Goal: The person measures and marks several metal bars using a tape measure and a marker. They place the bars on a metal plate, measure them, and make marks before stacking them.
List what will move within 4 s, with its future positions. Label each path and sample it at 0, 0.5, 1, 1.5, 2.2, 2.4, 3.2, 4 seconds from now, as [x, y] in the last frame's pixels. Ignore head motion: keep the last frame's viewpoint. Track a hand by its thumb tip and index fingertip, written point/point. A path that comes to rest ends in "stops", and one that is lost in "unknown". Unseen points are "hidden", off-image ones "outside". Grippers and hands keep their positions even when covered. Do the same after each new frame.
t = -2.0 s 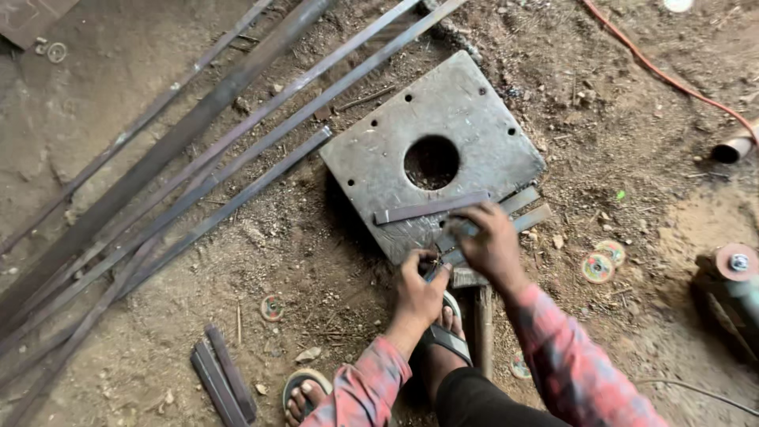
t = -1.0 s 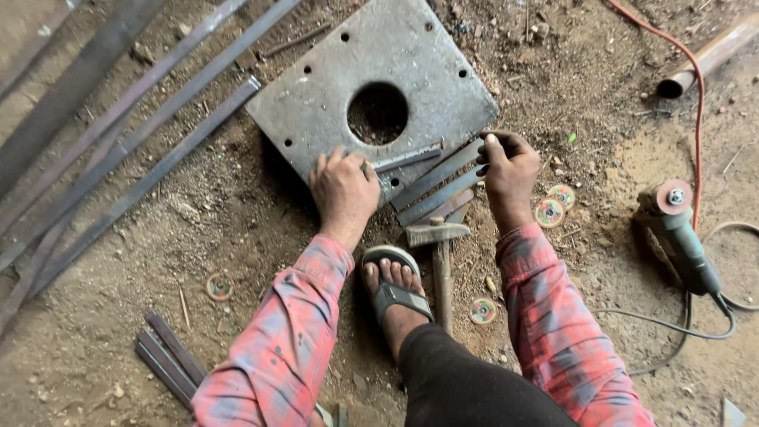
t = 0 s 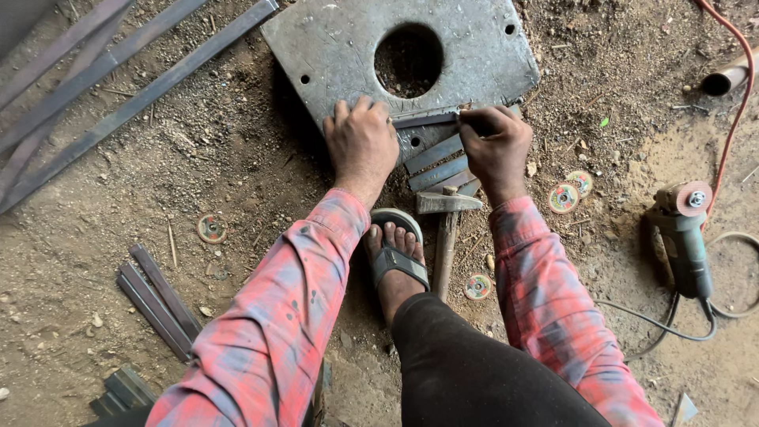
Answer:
short flat metal bar: [406, 122] [406, 122] [398, 125] [397, 127] [398, 127] [399, 127] [433, 112] [392, 132]
small white chalk marker: [458, 115] [476, 121] hidden hidden [455, 115] [453, 116] [492, 151] [453, 121]
left hand: [389, 125]/[381, 116] [403, 116]/[385, 79] [416, 129]/[410, 135] [413, 134]/[410, 141] [413, 133]/[409, 142] [414, 133]/[411, 141] [433, 119]/[425, 111] [421, 131]/[417, 134]
right hand: [462, 119]/[464, 114] [482, 116]/[481, 114] [457, 114]/[458, 108] [458, 116]/[458, 111] [462, 112]/[459, 107] [458, 117]/[457, 112] [496, 152]/[500, 148] [457, 119]/[459, 112]

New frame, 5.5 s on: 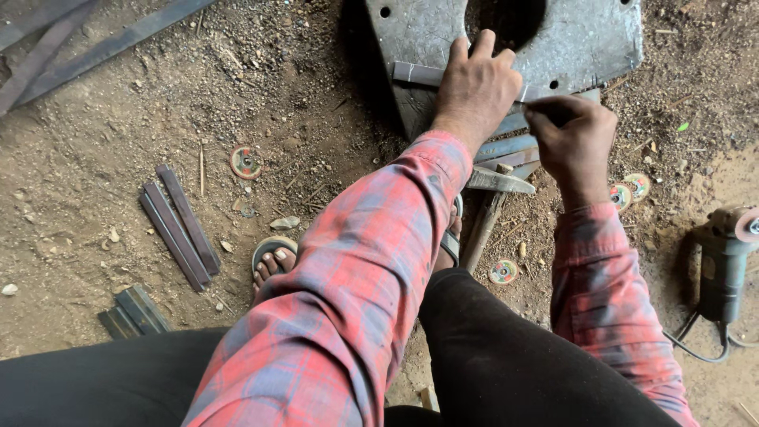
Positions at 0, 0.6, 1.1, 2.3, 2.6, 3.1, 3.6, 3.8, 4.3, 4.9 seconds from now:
small blue tape measure: hidden hidden [494, 168] [391, 50] stops
left hand: [489, 88]/[490, 89] [505, 71]/[499, 81] [509, 182]/[510, 123] [381, 47]/[381, 34] [382, 48]/[378, 34] [381, 48]/[378, 38] stops
right hand: [532, 106]/[533, 99] [528, 127]/[532, 121] [505, 162]/[490, 148] [532, 76]/[536, 67] stops

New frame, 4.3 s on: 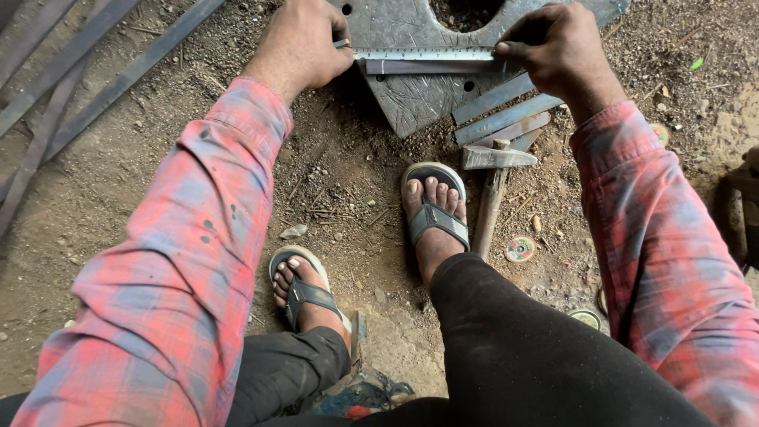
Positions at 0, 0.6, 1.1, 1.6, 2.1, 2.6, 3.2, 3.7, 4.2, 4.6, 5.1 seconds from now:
small blue tape measure: [355, 53] [354, 54] [367, 53] [378, 58] [380, 65] stops
small white chalk marker: hidden hidden hidden hidden hidden hidden [440, 88] [435, 76] stops
left hand: [346, 53]/[339, 46] [345, 57]/[339, 50] [358, 52]/[353, 46] [372, 67]/[358, 54] [357, 61]/[353, 56] [360, 65]/[351, 56] stops
right hand: [501, 48]/[507, 42] [500, 48]/[508, 43] [499, 51]/[509, 44] [501, 51]/[506, 45] [493, 56]/[500, 46] [554, 19]/[543, 6] [447, 85]/[450, 86] [438, 75]/[442, 73] [431, 76]/[434, 73] [429, 79]/[431, 75] [431, 79]/[436, 79]

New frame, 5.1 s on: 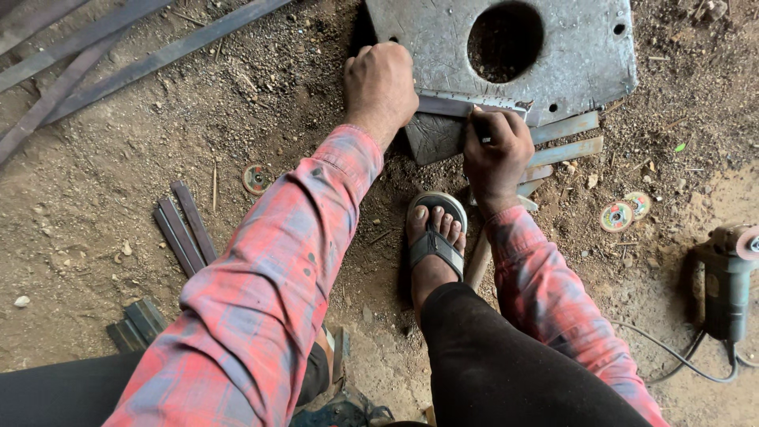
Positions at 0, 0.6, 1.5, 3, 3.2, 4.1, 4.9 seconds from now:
small blue tape measure: [420, 93] [420, 93] [419, 91] [415, 88] [415, 86] [394, 85] [390, 85]
left hand: [399, 91]/[393, 79] [399, 92]/[393, 79] [406, 90]/[407, 82] [400, 87]/[404, 74] [403, 85]/[403, 73] [383, 88]/[380, 75] [383, 89]/[378, 75]
right hand: [473, 115]/[478, 116] [470, 118]/[474, 112] [550, 112]/[542, 98] [527, 101]/[533, 95] [529, 100]/[534, 96] [476, 90]/[478, 87] [474, 89]/[479, 85]

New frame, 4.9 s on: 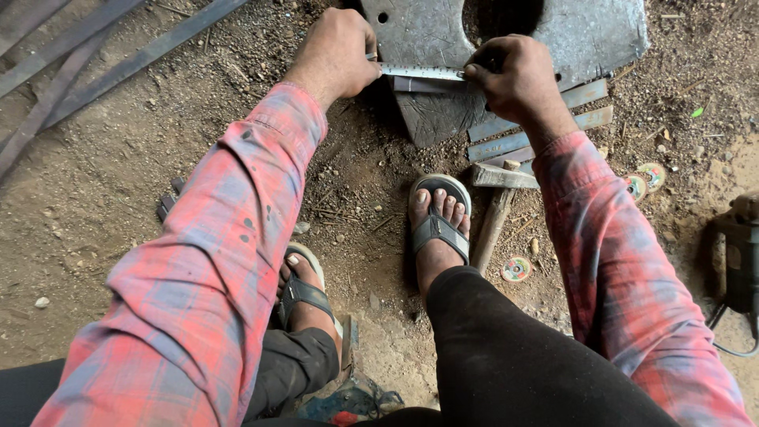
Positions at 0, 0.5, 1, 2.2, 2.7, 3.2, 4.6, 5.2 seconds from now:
small blue tape measure: [382, 68] [414, 65] hidden hidden hidden hidden hidden hidden
left hand: [375, 73]/[369, 58] [418, 76]/[410, 57] [441, 88]/[435, 95] unknown
right hand: [469, 68]/[474, 63] [478, 61]/[475, 57] [478, 82]/[480, 74] [465, 78]/[463, 72] [456, 79]/[457, 74] [467, 79]/[466, 75] [468, 78]/[467, 73] [466, 73]/[468, 69]

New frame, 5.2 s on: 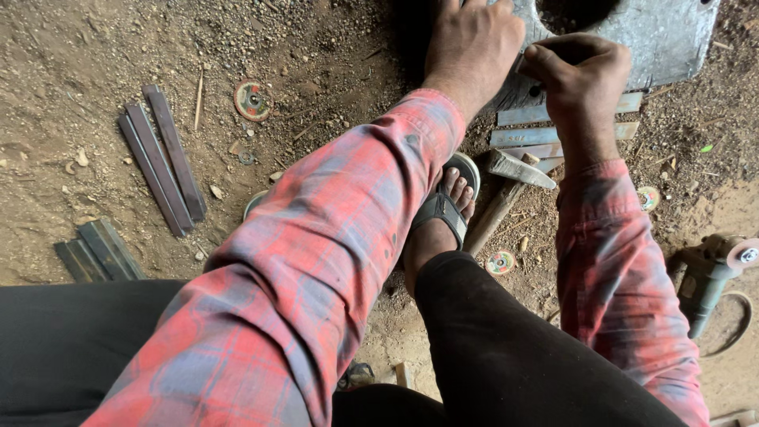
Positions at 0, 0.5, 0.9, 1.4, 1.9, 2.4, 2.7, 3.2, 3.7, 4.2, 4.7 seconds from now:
small blue tape measure: hidden hidden hidden hidden [534, 50] [604, 48] [530, 4] outside outside stops
left hand: [491, 43]/[490, 39] [489, 41]/[490, 38] [486, 37]/[486, 38] [493, 36]/[491, 39] [577, 52]/outside [654, 58]/[635, 11] [536, 20]/[519, 1] outside outside outside outside
right hand: [533, 48]/[535, 44] [539, 49]/[541, 46] [538, 58]/[542, 53] [525, 81]/[526, 76] [583, 79]/[576, 62] [628, 73]/[623, 52] [733, 59]/[731, 43] [656, 46]/[657, 40] [630, 49]/[631, 39] stops

